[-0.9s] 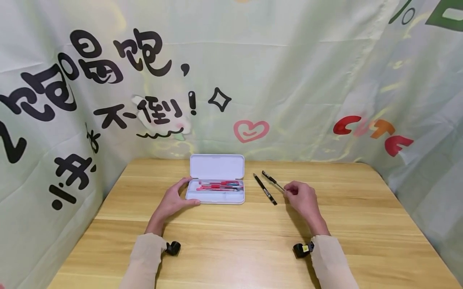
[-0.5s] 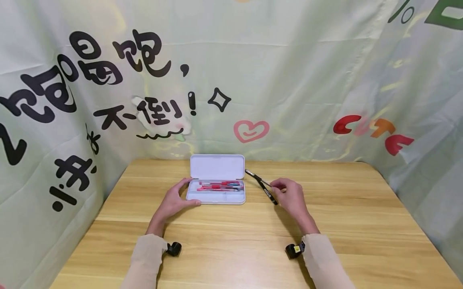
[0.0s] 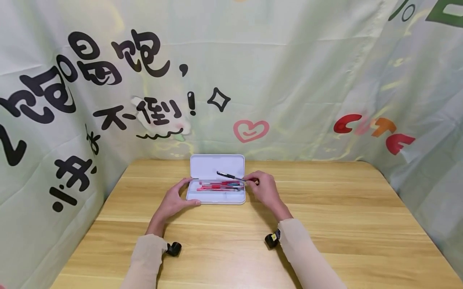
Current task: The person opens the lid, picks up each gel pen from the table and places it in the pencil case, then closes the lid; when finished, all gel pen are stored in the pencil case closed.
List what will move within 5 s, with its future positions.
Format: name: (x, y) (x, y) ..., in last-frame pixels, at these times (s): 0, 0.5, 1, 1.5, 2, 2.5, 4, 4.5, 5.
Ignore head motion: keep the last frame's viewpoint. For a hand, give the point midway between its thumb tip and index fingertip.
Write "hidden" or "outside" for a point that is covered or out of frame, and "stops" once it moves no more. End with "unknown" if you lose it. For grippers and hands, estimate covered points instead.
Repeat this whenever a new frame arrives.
black gel pen with clear barrel: (232, 177) (219, 183) (217, 182) (217, 183) (217, 183) (217, 183) (217, 183) (217, 183) hidden
solid black gel pen: (265, 189) (265, 189) (265, 189) (265, 189) (265, 189) (265, 189) (224, 179) (222, 186) (223, 186)
right hand: (250, 181) (235, 182) (235, 181) (255, 180) (279, 187) (275, 199) (242, 185) (236, 187) (237, 187)

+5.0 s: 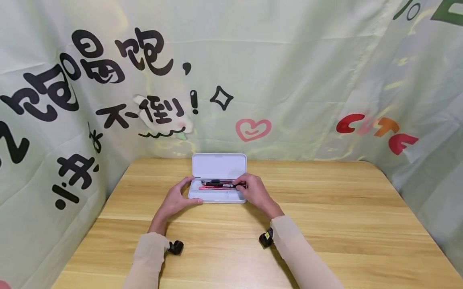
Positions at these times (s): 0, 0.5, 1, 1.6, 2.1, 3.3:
pale lavender hinged pencil case: (218, 181) (218, 181) (219, 181) (217, 188) stops
right hand: (239, 187) (246, 178) (249, 179) (250, 182) (249, 184) (248, 189)

